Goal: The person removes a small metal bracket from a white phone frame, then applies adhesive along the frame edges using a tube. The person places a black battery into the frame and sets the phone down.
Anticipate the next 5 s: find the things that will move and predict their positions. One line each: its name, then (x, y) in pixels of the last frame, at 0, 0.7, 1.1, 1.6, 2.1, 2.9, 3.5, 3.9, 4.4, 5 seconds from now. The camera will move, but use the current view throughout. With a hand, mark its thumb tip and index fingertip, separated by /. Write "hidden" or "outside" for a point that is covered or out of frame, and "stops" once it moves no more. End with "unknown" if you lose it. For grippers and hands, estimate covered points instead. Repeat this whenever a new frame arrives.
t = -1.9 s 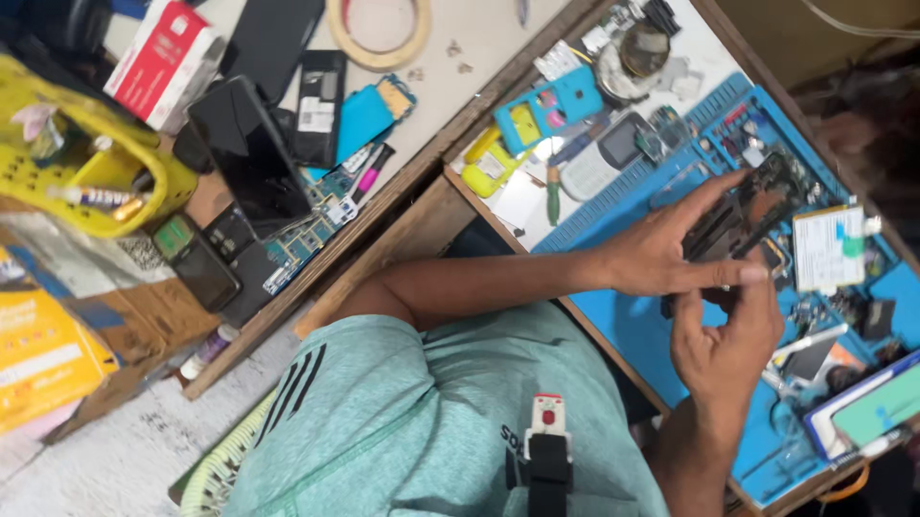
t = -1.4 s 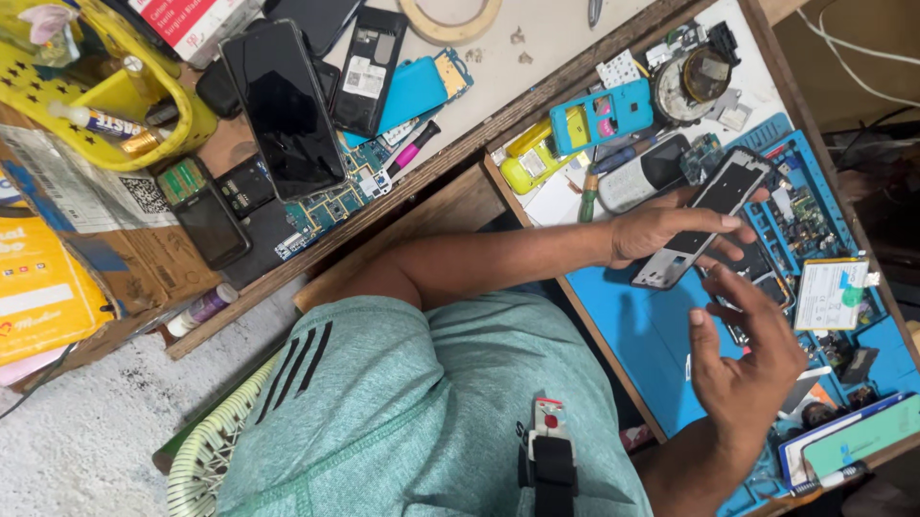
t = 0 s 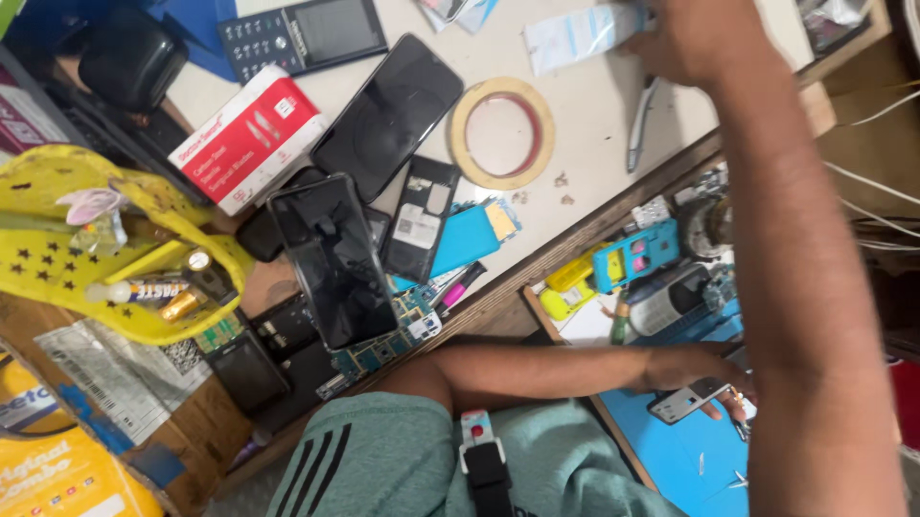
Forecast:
grey and black phone frame: (697, 391) (811, 409) (862, 438) (873, 419) (870, 373) (870, 402) (878, 445) (902, 439) (878, 337) (919, 398)
white and blue T-7000 adhesive tube: (582, 36) outside (901, 476) (885, 444) (910, 379) (900, 432) (898, 479) (919, 488) outside outside
small black tube cap: hidden hidden outside (870, 512) outside hidden hidden hidden hidden hidden
left hand: (746, 380)/(764, 379) (836, 445)/(856, 409) (898, 499)/(895, 434) (908, 466)/(896, 400) outside/(909, 337) (907, 469)/(916, 403) (908, 501)/(912, 443) outside outside outside
right hand: (625, 51)/(620, 5) (917, 462)/outside outside (858, 509)/(882, 515) outside (861, 482)/(885, 494) outside outside outside outside

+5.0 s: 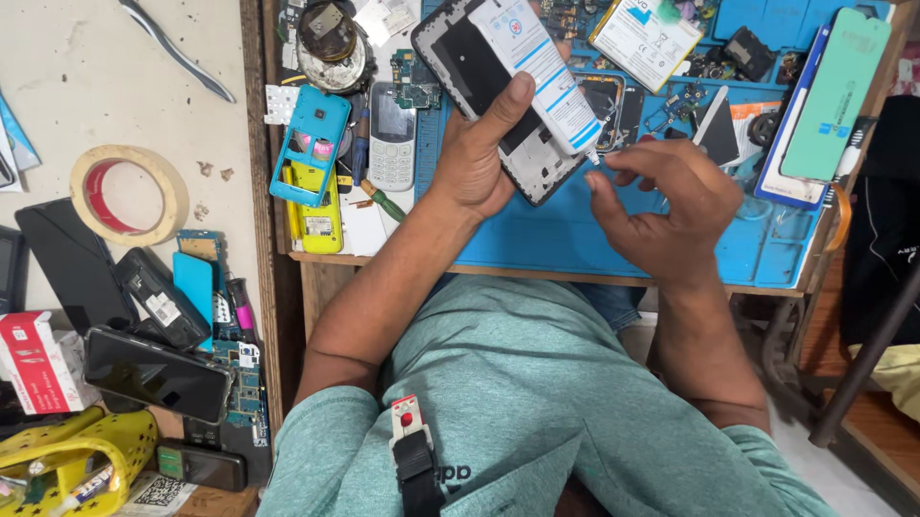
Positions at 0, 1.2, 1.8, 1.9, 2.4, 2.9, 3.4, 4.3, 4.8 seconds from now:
grey and black phone frame: (482, 86) (483, 88) (543, 109) (571, 114) (544, 120) (527, 110) (553, 111) (607, 98) (551, 113)
white and blue T-7000 adhesive tube: (539, 75) (530, 66) (597, 114) (620, 127) (769, 183) (786, 168) (774, 151) (696, 191) (651, 201)
left hand: (523, 84)/(537, 32) (487, 59)/(533, 32) (589, 150)/(593, 74) (611, 165)/(607, 79) (509, 115)/(594, 68) (450, 53)/(577, 51) (486, 69)/(587, 71) (551, 113)/(583, 72) (467, 87)/(595, 65)
right hand: (590, 168)/(616, 158) (618, 204)/(639, 218) (611, 218)/(651, 155) (600, 199)/(641, 144) (680, 168)/(709, 146) (806, 176)/(771, 130) (765, 169)/(790, 125) (625, 176)/(719, 167) (583, 191)/(673, 175)

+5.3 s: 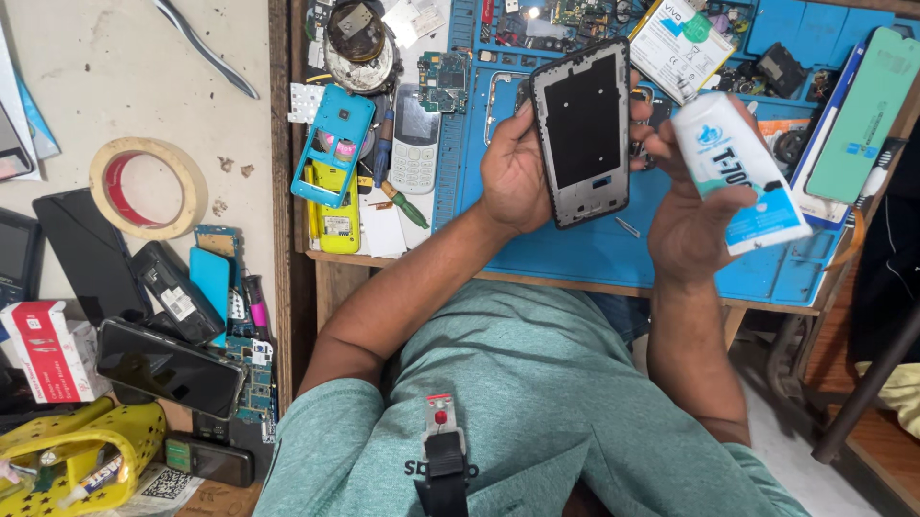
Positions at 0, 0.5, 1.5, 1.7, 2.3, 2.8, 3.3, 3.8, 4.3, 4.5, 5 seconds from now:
grey and black phone frame: (582, 132) (572, 143) (571, 146) (571, 147) (570, 147) (571, 149) (569, 147) (569, 147) (569, 148) stops
white and blue T-7000 adhesive tube: (736, 172) (630, 159) (624, 153) (623, 153) (616, 154) (621, 153) (611, 154) (610, 153) (607, 154) (595, 156) (596, 156)
left hand: (522, 92)/(614, 83) (510, 91)/(605, 90) (515, 103)/(594, 112) (516, 107)/(597, 111) (517, 107)/(595, 102) (519, 106)/(595, 116) (519, 105)/(594, 114) (517, 104)/(594, 113) (517, 106)/(594, 115) stops
right hand: (746, 199)/(728, 114) (639, 181)/(627, 108) (625, 172)/(628, 103) (623, 172)/(627, 103) (616, 176)/(620, 107) (625, 176)/(626, 104) (614, 173)/(615, 106) (612, 172)/(613, 106) (607, 171)/(607, 106) (599, 175)/(597, 110) (598, 173)/(594, 111)

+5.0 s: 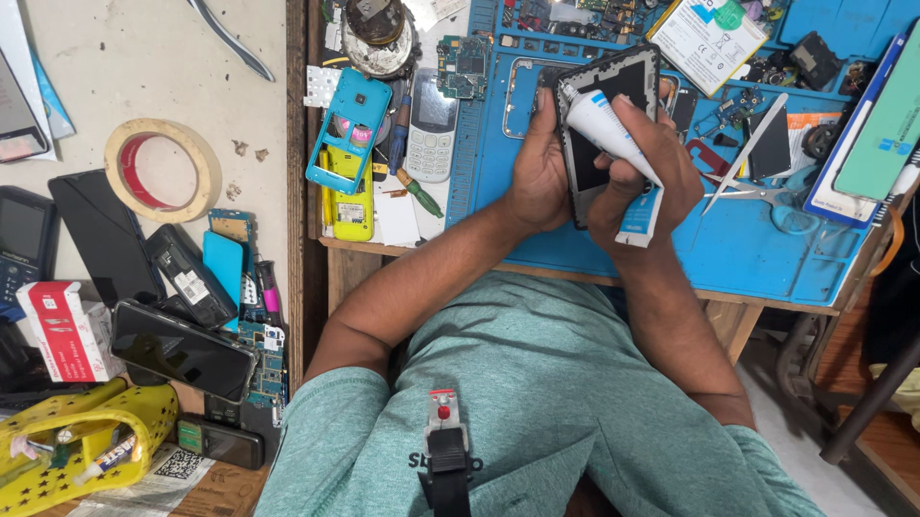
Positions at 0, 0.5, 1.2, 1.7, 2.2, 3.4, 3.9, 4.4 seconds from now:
grey and black phone frame: (591, 146) (594, 148) (600, 148) (605, 101) (606, 104) (582, 108) stops
white and blue T-7000 adhesive tube: (620, 148) (629, 144) (637, 145) (630, 148) (624, 153) (607, 172) (602, 185) (604, 195)
left hand: (538, 94)/(614, 111) (541, 92)/(614, 117) (543, 89)/(623, 113) (538, 78)/(637, 83) (536, 74)/(636, 82) (510, 59)/(616, 55) (499, 54)/(608, 63) (501, 52)/(603, 62)
right hand: (622, 166)/(619, 101) (635, 160)/(623, 101) (642, 158)/(628, 108) (633, 158)/(621, 113) (628, 160)/(622, 120) (608, 172)/(605, 144) (602, 178)/(599, 160) (602, 188)/(599, 171)

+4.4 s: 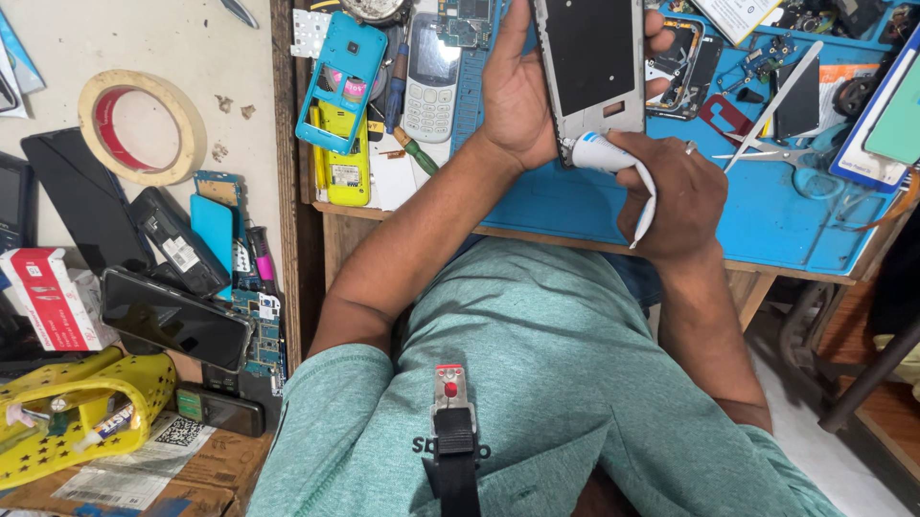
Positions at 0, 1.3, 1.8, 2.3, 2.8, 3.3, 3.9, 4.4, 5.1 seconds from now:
grey and black phone frame: (594, 60) (582, 73) (578, 81) (569, 80) (578, 83) stops
white and blue T-7000 adhesive tube: (621, 162) (755, 181) (724, 217) (652, 225) (644, 216) (642, 214) (692, 216) (658, 209) (657, 208)
left hand: outside/(628, 7) outside/(625, 17) (508, 0)/(622, 24) (487, 12)/(600, 20) (496, 13)/(610, 24) (501, 17)/(613, 29) (501, 24)/(618, 31) (492, 22)/(606, 26) (496, 31)/(611, 32)
right hand: (620, 154)/(617, 135) (777, 196)/(711, 158) (729, 249)/(661, 223) (606, 201)/(607, 172) (605, 187)/(607, 158) (601, 186)/(603, 158) (655, 180)/(649, 159) (630, 182)/(616, 159) (628, 174)/(615, 157)

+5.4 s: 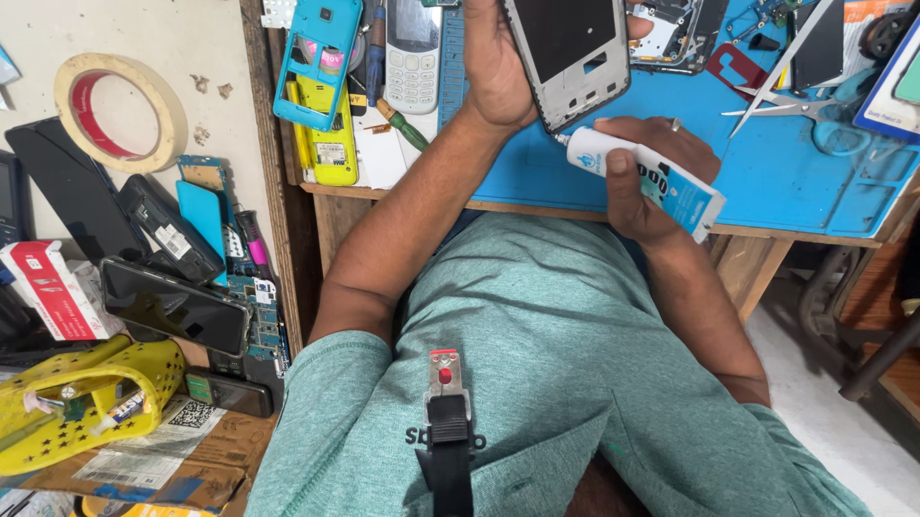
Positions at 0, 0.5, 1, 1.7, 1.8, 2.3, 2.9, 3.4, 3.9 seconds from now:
white and blue T-7000 adhesive tube: (647, 180) (653, 180) (652, 181) (657, 181) (653, 181) (663, 178) (667, 178) (687, 172) (672, 175)
right hand: (613, 144)/(601, 127) (622, 143)/(614, 124) (627, 144)/(615, 127) (629, 145)/(620, 125) (625, 145)/(617, 125) (636, 143)/(626, 122) (639, 139)/(630, 120) (662, 133)/(649, 112) (646, 137)/(636, 117)

